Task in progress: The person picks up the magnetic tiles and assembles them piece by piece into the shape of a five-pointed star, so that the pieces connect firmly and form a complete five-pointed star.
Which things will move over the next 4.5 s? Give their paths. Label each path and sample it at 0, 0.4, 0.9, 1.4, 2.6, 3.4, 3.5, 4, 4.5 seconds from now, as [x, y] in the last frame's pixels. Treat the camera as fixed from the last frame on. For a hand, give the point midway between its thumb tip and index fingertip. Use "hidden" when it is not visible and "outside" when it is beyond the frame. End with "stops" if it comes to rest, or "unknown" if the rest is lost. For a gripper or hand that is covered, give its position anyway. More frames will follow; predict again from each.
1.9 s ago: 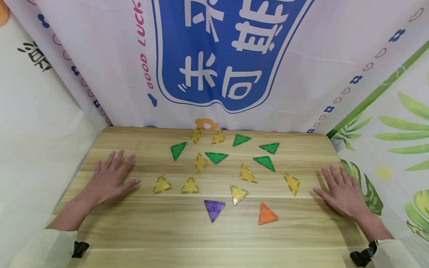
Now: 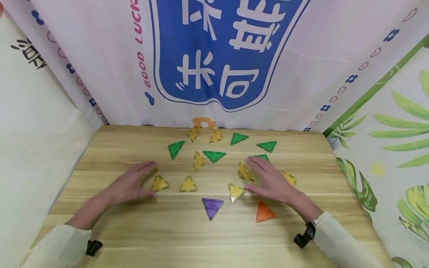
yellow equilateral triangle tile: [160, 184] [160, 184] [160, 184] [160, 183] [170, 187] stops
left hand: [152, 179] [153, 181] [154, 182] [156, 182] [166, 184] [172, 186] stops
right hand: [239, 173] [213, 178] [191, 181] [184, 183] [180, 184] [198, 197] [200, 202] [203, 209] [201, 207]

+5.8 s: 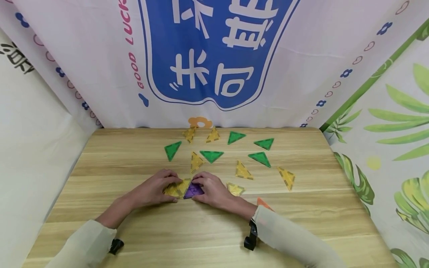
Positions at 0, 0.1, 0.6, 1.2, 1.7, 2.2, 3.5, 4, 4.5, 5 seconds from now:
yellow equilateral triangle tile: [172, 191] [172, 191] [173, 192] [173, 202] [176, 205] [186, 211] [192, 213] stops
yellow equilateral triangle tile: [183, 186] [183, 186] [183, 187] [182, 192] [183, 195] [189, 197] stops
purple triangle tile: [194, 191] [193, 191] [194, 191] [195, 189] [195, 187] [198, 188] [202, 188] [200, 187] [197, 185] [197, 184]
yellow equilateral triangle tile: [235, 190] [235, 190] [235, 190] [234, 193] [229, 194] [218, 192] [212, 190] [211, 189] [209, 185] [209, 185]
orange triangle tile: [263, 203] [263, 203] [263, 203] [263, 203] [263, 203] [263, 203] [263, 203] [259, 213] [256, 211] [233, 211]
left hand: [175, 190] [175, 190] [179, 189] [179, 188] [180, 191] [187, 194] [191, 198] [188, 197] stops
right hand: [187, 190] [188, 189] [211, 188] [224, 194] [220, 193] [208, 191] [235, 202] [251, 212] [249, 209] [226, 208]

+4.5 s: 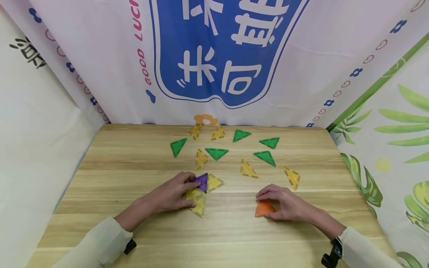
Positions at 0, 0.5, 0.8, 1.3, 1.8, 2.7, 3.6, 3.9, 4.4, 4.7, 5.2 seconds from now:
yellow equilateral triangle tile: [198, 208] [199, 209] [199, 208] [199, 208] [198, 208] [161, 207] [127, 207] stops
yellow equilateral triangle tile: [197, 195] [197, 195] [196, 196] [195, 196] [194, 196] [159, 193] [125, 193] stops
purple triangle tile: [202, 182] [203, 182] [203, 183] [202, 182] [202, 182] [170, 180] [137, 179] [137, 179] [137, 182] stops
yellow equilateral triangle tile: [214, 182] [214, 182] [214, 182] [212, 180] [211, 182] [177, 181] [144, 181] [145, 181] stops
orange triangle tile: [264, 208] [240, 206] [226, 206] [212, 208] [210, 207] [173, 206] [140, 205] [141, 205] stops
left hand: [192, 193] [192, 193] [192, 193] [192, 193] [191, 194] [156, 193] [123, 194] [125, 190] [144, 177] [159, 166] [169, 154]
right hand: [254, 208] [231, 205] [217, 205] [204, 207] [208, 197] [175, 195] [142, 193] [149, 192] [184, 171] [193, 165] [193, 164]

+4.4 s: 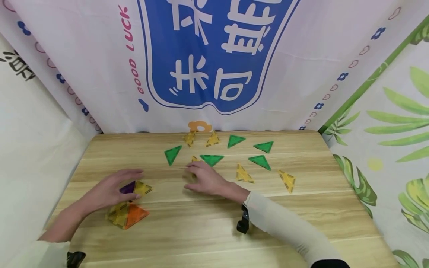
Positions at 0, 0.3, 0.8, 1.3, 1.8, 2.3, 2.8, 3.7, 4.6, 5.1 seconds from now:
green right triangle tile: [172, 155] [172, 155] [172, 155] [173, 155] [170, 163] [170, 172] [173, 175] stops
yellow right triangle tile: [194, 160] [196, 167] [196, 166] [196, 167] [196, 169] [190, 173] [185, 174] stops
left hand: [138, 186] [153, 174] [164, 161] [167, 157] [166, 166] [167, 174] [169, 178] [176, 159] [184, 142] [185, 140]
right hand: [179, 179] [188, 172] [188, 170] [188, 172] [189, 174] [183, 178] [179, 179] [196, 155] [203, 142] [201, 144]

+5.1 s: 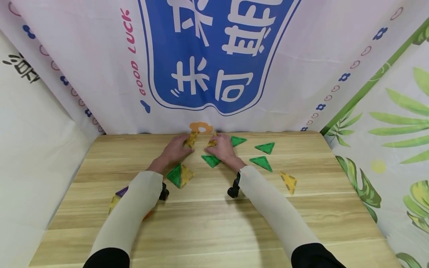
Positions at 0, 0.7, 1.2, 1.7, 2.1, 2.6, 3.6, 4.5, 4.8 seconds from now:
yellow right triangle tile: [191, 140] [190, 141] [188, 145] stops
yellow right triangle tile: [212, 142] [212, 143] [206, 146] [201, 147] [198, 148] [197, 147] stops
left hand: [187, 141] [185, 142] [184, 147] [184, 150] [183, 152] [183, 150] [209, 162] stops
right hand: [202, 145] [202, 145] [196, 148] [192, 150] [189, 152] [195, 146] [229, 142] [230, 149] [231, 151]

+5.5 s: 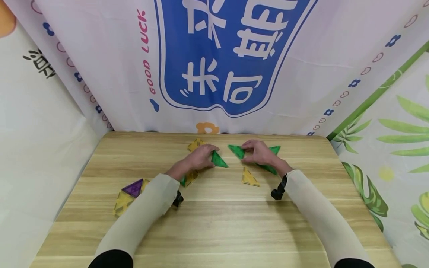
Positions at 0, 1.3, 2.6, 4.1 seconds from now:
green right triangle tile: [237, 151] [224, 154] stops
yellow right triangle tile: [249, 178] [249, 178] [249, 178] [244, 170]
green right triangle tile: [269, 169] [269, 169] [267, 166] [259, 167]
left hand: [211, 158] [211, 154] [241, 175] [238, 165]
right hand: [235, 155] [225, 157] [263, 170] [256, 172]

